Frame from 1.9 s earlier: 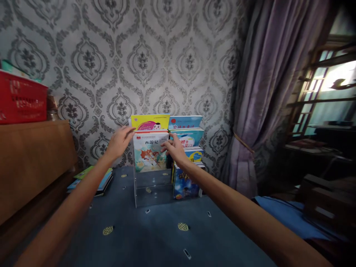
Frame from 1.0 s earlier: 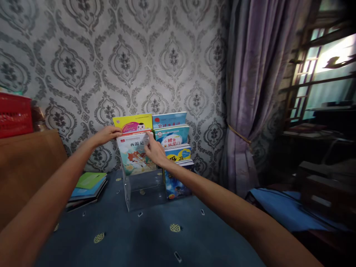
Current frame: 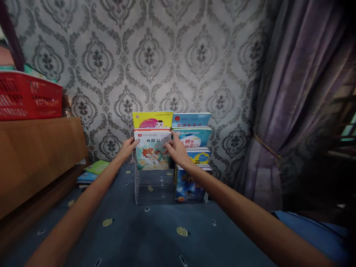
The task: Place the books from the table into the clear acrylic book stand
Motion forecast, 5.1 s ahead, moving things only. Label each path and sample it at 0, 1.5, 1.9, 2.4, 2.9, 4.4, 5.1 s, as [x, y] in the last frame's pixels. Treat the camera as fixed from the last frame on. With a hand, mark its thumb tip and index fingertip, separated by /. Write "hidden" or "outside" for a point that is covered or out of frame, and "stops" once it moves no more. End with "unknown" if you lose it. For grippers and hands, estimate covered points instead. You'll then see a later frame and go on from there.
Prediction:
green paperback with boy playing guitar on cover: [98, 168] [98, 168] [98, 168] [98, 168] [98, 168] [101, 192] [106, 230]
thin light blue book: [89, 177] [89, 177] [89, 177] [89, 177] [89, 177] [89, 177] [98, 172]
left hand: [141, 139]/[142, 139] [138, 144]/[139, 141] [136, 157]/[136, 151] unknown
right hand: [166, 143]/[168, 127] [163, 162]/[163, 150] [158, 189]/[154, 180] [144, 222]/[137, 220] stops

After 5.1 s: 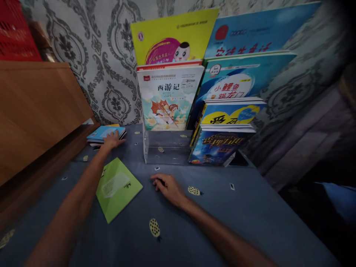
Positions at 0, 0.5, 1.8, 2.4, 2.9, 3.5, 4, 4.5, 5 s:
green paperback with boy playing guitar on cover: [117, 187] [117, 187] [165, 213] [183, 211] [180, 210] [181, 209] [183, 209] [180, 206] [178, 207]
thin light blue book: [103, 133] [109, 124] [104, 133] stops
left hand: [123, 138]/[117, 132] [112, 128]/[108, 127] [162, 187]/[162, 174] [170, 181]/[170, 180] [167, 179]/[166, 178] [175, 197]/[175, 181] [190, 250]/[199, 223] [181, 242]/[196, 222] [179, 188]/[180, 175]
right hand: [155, 181]/[148, 180] [155, 181]/[148, 180] [180, 178]/[173, 173] [174, 189]/[173, 173] [178, 185]/[178, 170] [180, 183]/[179, 170] [180, 180]/[177, 168] [180, 181]/[176, 168] [190, 175]/[182, 164]

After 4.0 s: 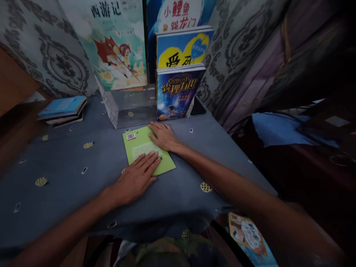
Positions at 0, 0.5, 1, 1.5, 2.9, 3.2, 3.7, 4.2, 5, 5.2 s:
green paperback with boy playing guitar on cover: [147, 151] [144, 149] [145, 152] [146, 151] [144, 152] [139, 155] [144, 156] [143, 152] stops
left hand: [156, 178]/[163, 158] [149, 175]/[160, 158] [148, 140]/[149, 131] [159, 153]/[165, 145] [130, 173]/[135, 157] [130, 181]/[138, 166] [141, 180]/[145, 165] [147, 175]/[149, 158] [153, 174]/[152, 157] [153, 174]/[151, 157]
right hand: [149, 134]/[147, 126] [149, 135]/[146, 126] [158, 128]/[150, 120] [157, 129]/[150, 123] [152, 136]/[147, 132] [148, 160]/[141, 148] [147, 183]/[138, 161] [144, 141]/[143, 130] [155, 147]/[149, 141] [160, 164]/[152, 155]

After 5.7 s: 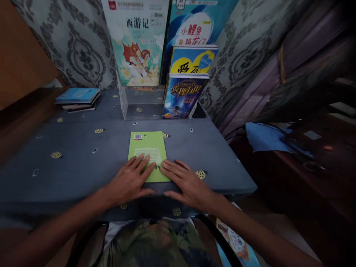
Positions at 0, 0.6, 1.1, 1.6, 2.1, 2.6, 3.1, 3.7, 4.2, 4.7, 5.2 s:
green paperback with boy playing guitar on cover: [148, 154] [145, 175] [145, 122] [151, 140] [151, 142] [151, 141] [150, 144] [151, 138] [150, 138] [149, 135] [150, 139]
left hand: [154, 192]/[155, 164] [136, 197]/[150, 187] [127, 111]/[127, 104] [136, 128]/[136, 123] [135, 130]/[138, 127] [136, 130]/[139, 127] [149, 131]/[152, 127] [165, 157]/[174, 154] [153, 162]/[176, 162] [157, 158]/[175, 158] [141, 132]/[147, 128]
right hand: [164, 192]/[158, 169] [169, 192]/[156, 183] [160, 134]/[159, 140] [161, 137]/[168, 145] [137, 132]/[132, 126] [157, 128]/[153, 122] [161, 123]/[157, 118] [161, 124]/[156, 119] [160, 126]/[155, 121] [160, 127]/[154, 123] [156, 132]/[152, 126]

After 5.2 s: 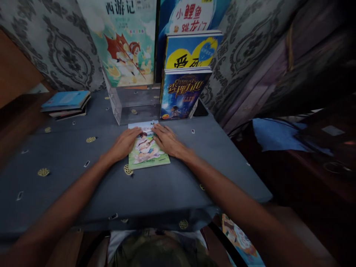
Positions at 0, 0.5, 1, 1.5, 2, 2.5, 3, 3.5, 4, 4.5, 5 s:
green paperback with boy playing guitar on cover: [147, 145] [147, 144] [145, 145] [147, 145] [146, 145] [146, 146] [139, 141] [135, 135] [139, 138] stops
left hand: [137, 139]/[144, 133] [133, 136]/[138, 129] [134, 136]/[138, 129] [133, 135]/[135, 129] [131, 134]/[130, 122] [130, 131]/[132, 129] [120, 120]/[123, 124] [99, 113]/[111, 129] [122, 129]/[124, 132] [126, 132]/[125, 133] [119, 124]/[128, 132]
right hand: [153, 138]/[149, 130] [137, 159]/[134, 145] [148, 152]/[149, 138] [151, 134]/[151, 125] [150, 140]/[152, 130] [149, 139]/[150, 127] [149, 133]/[147, 124] [155, 133]/[154, 134] [158, 134]/[153, 135] [158, 133]/[153, 133] [157, 132]/[152, 131]

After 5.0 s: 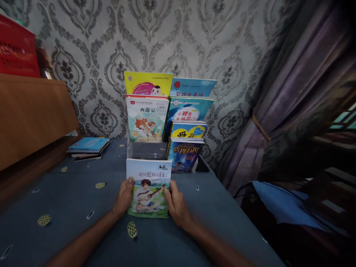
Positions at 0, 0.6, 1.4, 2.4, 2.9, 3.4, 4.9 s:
green paperback with boy playing guitar on cover: [149, 188] [148, 182] [146, 182] [141, 188] [142, 183] [143, 178] [146, 127]
left hand: [134, 175]/[137, 181] [134, 170]/[137, 171] [131, 164]/[139, 171] [122, 180]/[125, 193] [124, 174]/[130, 179] [126, 167]/[131, 174] [130, 119]/[130, 130]
right hand: [165, 187]/[159, 184] [163, 183]/[158, 183] [163, 181]/[157, 176] [158, 190]/[153, 186] [159, 186]/[154, 181] [159, 179]/[156, 177] [160, 133]/[158, 133]

